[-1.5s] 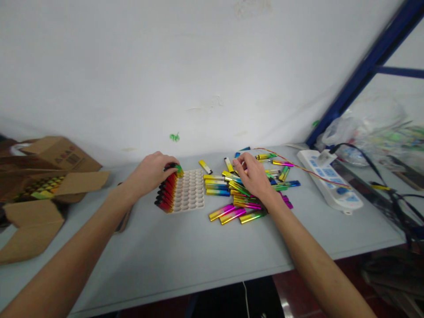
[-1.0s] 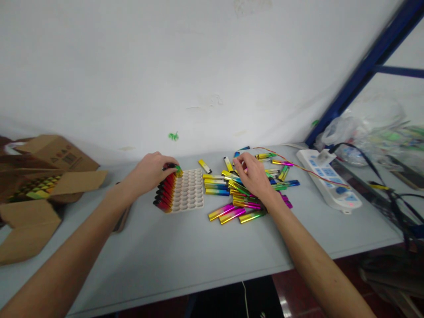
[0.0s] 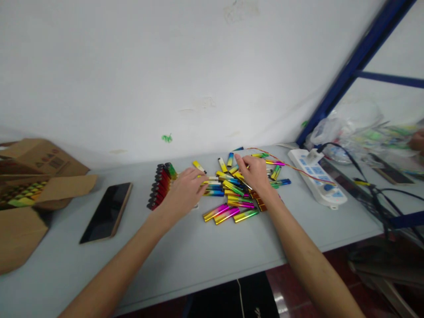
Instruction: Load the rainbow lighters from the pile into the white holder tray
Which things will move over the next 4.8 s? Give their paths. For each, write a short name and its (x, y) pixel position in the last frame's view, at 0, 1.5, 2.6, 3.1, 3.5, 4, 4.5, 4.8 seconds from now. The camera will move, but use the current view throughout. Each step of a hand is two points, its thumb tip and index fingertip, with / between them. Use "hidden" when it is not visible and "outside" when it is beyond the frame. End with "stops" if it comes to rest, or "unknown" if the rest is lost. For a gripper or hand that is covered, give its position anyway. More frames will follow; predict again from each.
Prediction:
green-gold lighter: hidden hidden (213, 176) (199, 183) (197, 177) (169, 174) (171, 176) (172, 175)
yellow-silver lighter: (199, 167) (202, 166) (207, 173) stops
left hand: (206, 184)/(208, 182) (201, 177)/(206, 169) (224, 178)/(219, 179) (201, 174)/(200, 190) (201, 165)/(204, 173) (168, 173)/(171, 171) (168, 176)/(172, 177) (172, 175)/(177, 172)
right hand: (235, 156)/(245, 171) (250, 149)/(250, 156) (254, 148)/(252, 155) (248, 152)/(248, 157) stops

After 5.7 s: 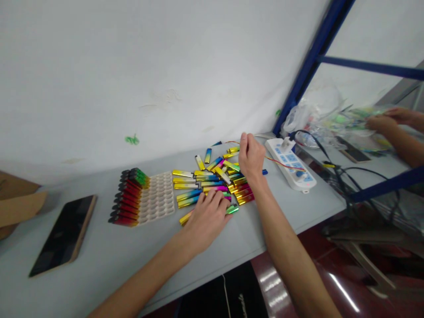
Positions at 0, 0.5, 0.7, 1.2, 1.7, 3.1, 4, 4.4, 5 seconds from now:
green-gold lighter: (231, 210) (170, 184) (157, 194) (158, 193) (136, 183) stops
green-gold lighter: hidden hidden hidden hidden hidden hidden (217, 198) (205, 188) (174, 196)
left hand: (231, 215)/(229, 210) (179, 181)/(178, 182) (159, 180)/(165, 201) (158, 179)/(167, 196) (149, 180)/(148, 178) (205, 187)/(207, 182) (219, 200)/(217, 196) (208, 193)/(210, 190) (185, 191)/(184, 202)
right hand: (244, 136)/(240, 148) (233, 140)/(237, 154) (229, 143)/(235, 156) (225, 146)/(230, 158) (222, 147)/(227, 159) (239, 138)/(238, 154) (241, 137)/(239, 152) (239, 138)/(238, 154) (228, 143)/(234, 160)

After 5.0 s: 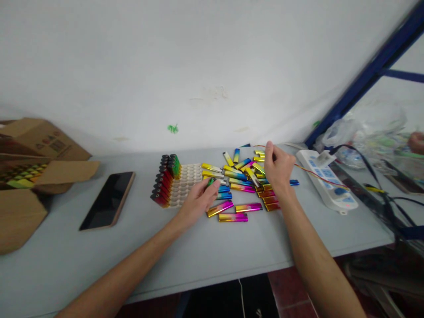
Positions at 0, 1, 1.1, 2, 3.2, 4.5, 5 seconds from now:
green-gold lighter: (209, 185) (203, 181) (200, 181) (170, 175) (174, 172) stops
right hand: (269, 144)/(270, 162) (260, 147)/(261, 164) (260, 147)/(260, 163) (259, 146)/(262, 163) (324, 138)/(298, 149) (271, 144)/(270, 163) (266, 145)/(267, 165)

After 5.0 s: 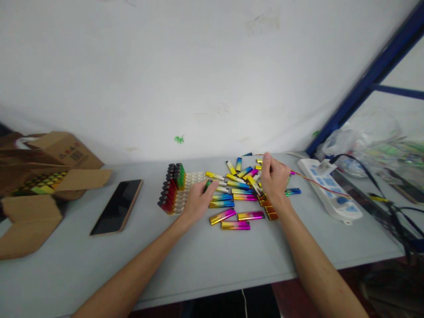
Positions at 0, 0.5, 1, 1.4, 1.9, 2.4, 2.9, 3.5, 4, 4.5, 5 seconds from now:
green-gold lighter: (207, 185) (192, 184) (177, 182) stops
green-gold lighter: hidden hidden hidden hidden hidden (273, 194) (273, 194) (273, 194) (273, 194) (277, 188) (213, 189)
right hand: (266, 155)/(268, 173) (264, 156)/(264, 173) (271, 153)/(273, 171) (269, 153)/(270, 171) (300, 148)/(287, 163) (304, 147)/(290, 163) (298, 148)/(288, 164) (304, 147)/(289, 161) (345, 154)/(309, 163) (343, 152)/(308, 162) (303, 153)/(288, 169)

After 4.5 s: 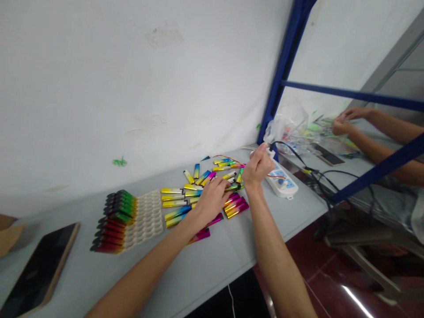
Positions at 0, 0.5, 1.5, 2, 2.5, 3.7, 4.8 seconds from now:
green-gold lighter: (233, 187) (164, 210) (141, 218) (131, 209) (108, 228) (116, 224) (116, 224)
left hand: (230, 192)/(230, 189) (173, 204)/(175, 203) (147, 206)/(150, 222) (142, 201)/(154, 206) (122, 225)/(122, 220) (128, 226)/(97, 209) unknown
right hand: (263, 146)/(247, 159) (237, 153)/(233, 169) (201, 171)/(209, 186) (192, 175)/(202, 188) (173, 200)/(177, 199) (151, 241)/(152, 231) (233, 193)/(230, 195)

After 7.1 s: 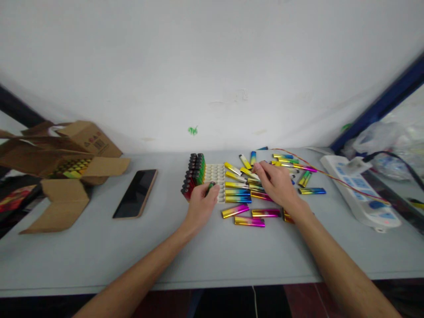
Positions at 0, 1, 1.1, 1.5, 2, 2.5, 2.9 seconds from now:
green-gold lighter: (209, 188) (195, 180) stops
left hand: (221, 184)/(213, 199) (201, 179)/(199, 174) (202, 184)/(200, 179) (201, 183)/(199, 179) (199, 184)/(202, 174) (255, 173)/(255, 174) (279, 175)/(280, 171)
right hand: (254, 166)/(255, 176) (255, 166)/(257, 179) (255, 166)/(256, 179) (261, 162)/(259, 174) (283, 151)/(276, 163) (339, 141)/(321, 148) (346, 142)/(325, 150)

